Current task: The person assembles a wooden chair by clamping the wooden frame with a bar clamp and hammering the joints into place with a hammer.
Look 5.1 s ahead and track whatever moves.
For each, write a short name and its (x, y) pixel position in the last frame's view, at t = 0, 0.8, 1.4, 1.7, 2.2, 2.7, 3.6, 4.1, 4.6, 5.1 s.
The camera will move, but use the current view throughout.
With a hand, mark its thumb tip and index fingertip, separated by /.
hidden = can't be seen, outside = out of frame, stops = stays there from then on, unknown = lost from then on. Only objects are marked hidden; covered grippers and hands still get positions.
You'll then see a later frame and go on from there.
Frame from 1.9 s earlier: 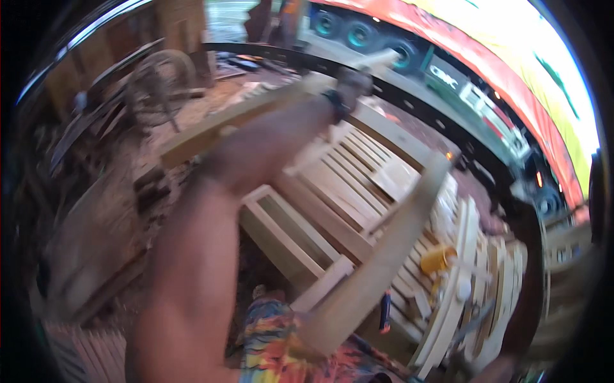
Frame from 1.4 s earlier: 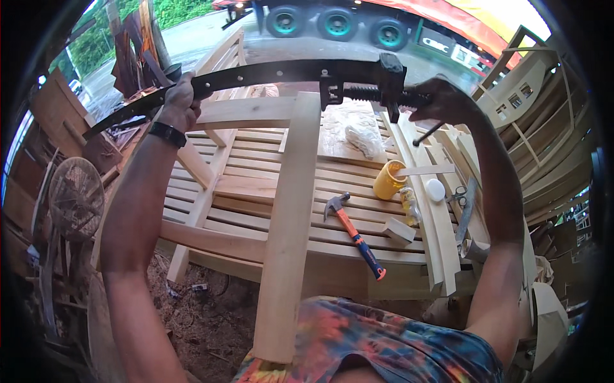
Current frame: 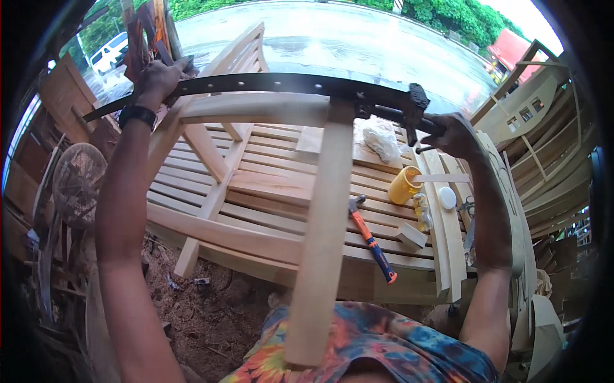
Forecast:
long black metal bar clamp: (288, 83) (261, 83) (261, 80) (264, 81) (273, 80) (263, 78) (270, 79) (257, 78) (258, 82) (271, 80)
left hand: (193, 60)/(170, 72) (162, 76)/(167, 78) (161, 76)/(167, 79) (161, 76)/(168, 79) (164, 75)/(171, 79) (169, 69)/(176, 73) (165, 72)/(173, 73) (163, 69)/(171, 73) (161, 74)/(167, 75) (165, 72)/(173, 74)
right hand: (426, 141)/(420, 118) (450, 161)/(452, 158) (479, 68)/(489, 55) (465, 68)/(475, 53) (434, 103)/(429, 95) (437, 131)/(435, 121) (435, 172)/(446, 163) (489, 182)/(495, 174) (494, 159)/(492, 136) (494, 115)/(503, 127)

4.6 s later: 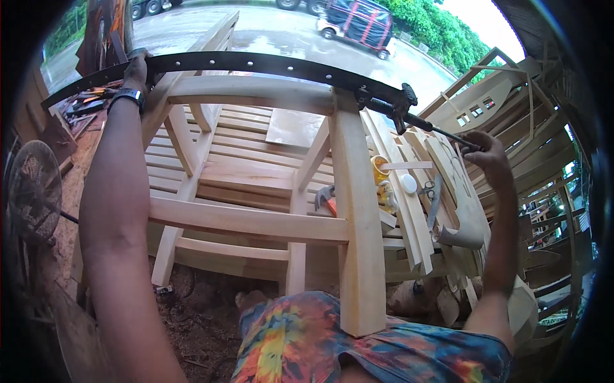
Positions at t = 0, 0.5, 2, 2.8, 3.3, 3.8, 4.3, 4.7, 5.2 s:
long black metal bar clamp: (273, 65) (286, 66) (247, 62) (287, 67) stops
claw hammer with orange and dark blue handle: (331, 204) (331, 204) (331, 204) (331, 204) (362, 210) (455, 190) (461, 147) (448, 120) (439, 108)
left hand: (149, 48)/(155, 51) (155, 47)/(162, 50) (161, 46)/(167, 48) (90, 119)/(98, 114) (211, 58)/(214, 60) (348, 76)/(351, 63) (341, 76)/(338, 63) (340, 78)/(335, 65) (339, 78)/(332, 63)
right hand: (468, 152)/(465, 134) (467, 118)/(473, 127) (423, 92)/(425, 92) (386, 222)/(389, 219) (356, 235)/(357, 225) (410, 233)/(412, 229) (454, 175)/(463, 125) (442, 136)/(446, 91) (432, 121)/(434, 81)

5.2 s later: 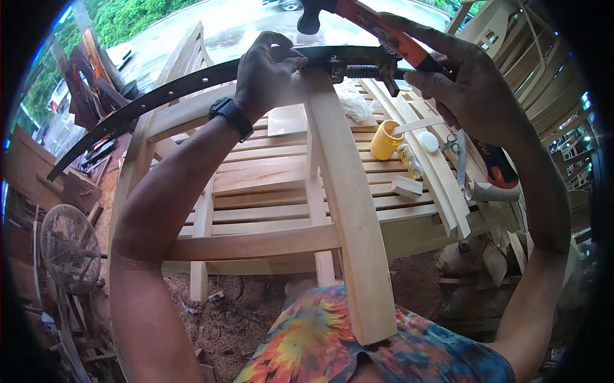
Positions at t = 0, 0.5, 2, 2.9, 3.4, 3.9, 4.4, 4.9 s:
claw hammer with orange and dark blue handle: (417, 57) (409, 59) (444, 81) (402, 69) (419, 48) (394, 81) (421, 222) (426, 245)
left hand: (301, 57)/(288, 44) (304, 60)/(289, 46) (267, 45)/(273, 36) (275, 38)/(257, 62) (267, 44)/(270, 39) (276, 38)/(265, 50) (309, 38)/(298, 26) (377, 152)/(369, 148)
right hand: (414, 77)/(401, 25) (407, 76)/(387, 29) (425, 71)/(426, 45) (410, 86)/(393, 50) (413, 65)/(405, 31) (397, 95)/(383, 61) (422, 233)/(420, 233) (430, 255)/(427, 254)

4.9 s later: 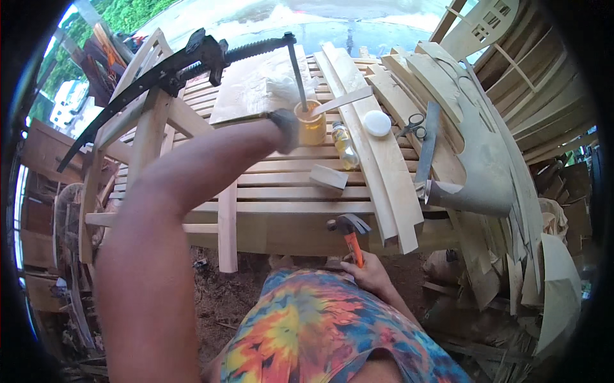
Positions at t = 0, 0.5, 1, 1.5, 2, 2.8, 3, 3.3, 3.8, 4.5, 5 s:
claw hammer with orange and dark blue handle: (355, 249) (394, 241) (386, 227) (360, 200) (289, 105) (100, 131) (85, 137) (80, 142) (81, 135) (84, 123) (84, 134)
left hand: (283, 138)/(280, 133) (289, 63)/(289, 63) (289, 82)/(286, 80) (289, 145)/(292, 144) (85, 280)/(91, 279) (93, 131)/(96, 128) (96, 127)/(100, 124) (101, 124)/(104, 122) (92, 121)/(95, 118) (107, 116)/(112, 112) (90, 124)/(94, 120)
right hand: (344, 264)/(347, 261) (379, 247)/(386, 242) (372, 236)/(378, 234) (352, 219)/(354, 215) (265, 163)/(262, 145) (107, 164)/(106, 123) (92, 156)/(83, 121) (87, 152)/(75, 132) (86, 143)/(75, 125) (84, 135)/(84, 109) (88, 152)/(83, 123)

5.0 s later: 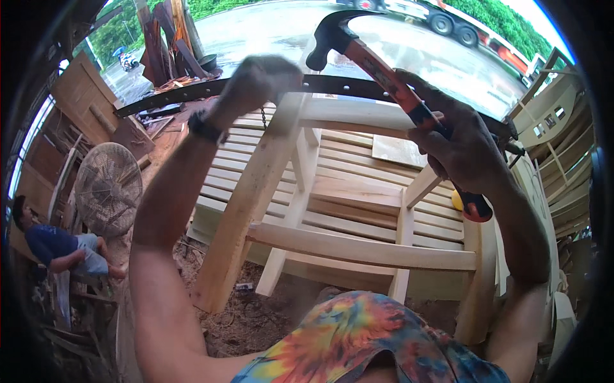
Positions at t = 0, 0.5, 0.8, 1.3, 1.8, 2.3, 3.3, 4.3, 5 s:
claw hammer with orange and dark blue handle: (408, 101) (387, 114) (379, 110) (374, 92) (370, 85) (411, 55) (363, 110) (373, 105) (566, 256)
left hand: (291, 72)/(293, 71) (290, 91)/(289, 89) (289, 97)/(289, 91) (287, 94)/(290, 91) (287, 95)/(290, 93) (285, 112)/(275, 104) (291, 155)/(281, 136) (278, 145)/(270, 144) (502, 203)/(498, 192)
right hand: (413, 134)/(400, 81) (397, 144)/(386, 93) (390, 140)/(377, 89) (383, 117)/(363, 68) (377, 111)/(359, 67) (391, 78)/(385, 33) (371, 122)/(360, 101) (377, 121)/(359, 85) (581, 266)/(574, 271)

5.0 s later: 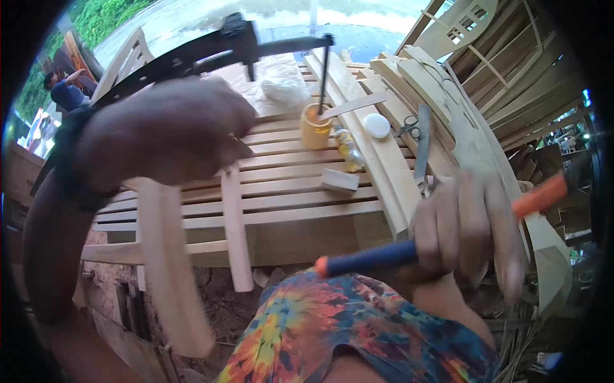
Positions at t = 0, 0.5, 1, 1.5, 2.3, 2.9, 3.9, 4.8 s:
claw hammer with orange and dark blue handle: (470, 230) (528, 179) (512, 138) (483, 123) (460, 154) (442, 146) (343, 155) (107, 230)
left hand: (234, 149)/(233, 132) (291, 94)/(291, 91) (272, 100)/(274, 98) (281, 101)/(277, 96) (284, 98)/(282, 98) (266, 88)/(260, 91) (220, 374)/(225, 366) (63, 167)/(65, 163)
right hand: (538, 264)/(506, 284) (555, 194)/(554, 204) (546, 145)/(546, 151) (503, 143)/(481, 117) (464, 161)/(444, 143) (445, 147)/(419, 144) (329, 186)/(318, 154) (103, 251)/(114, 217)

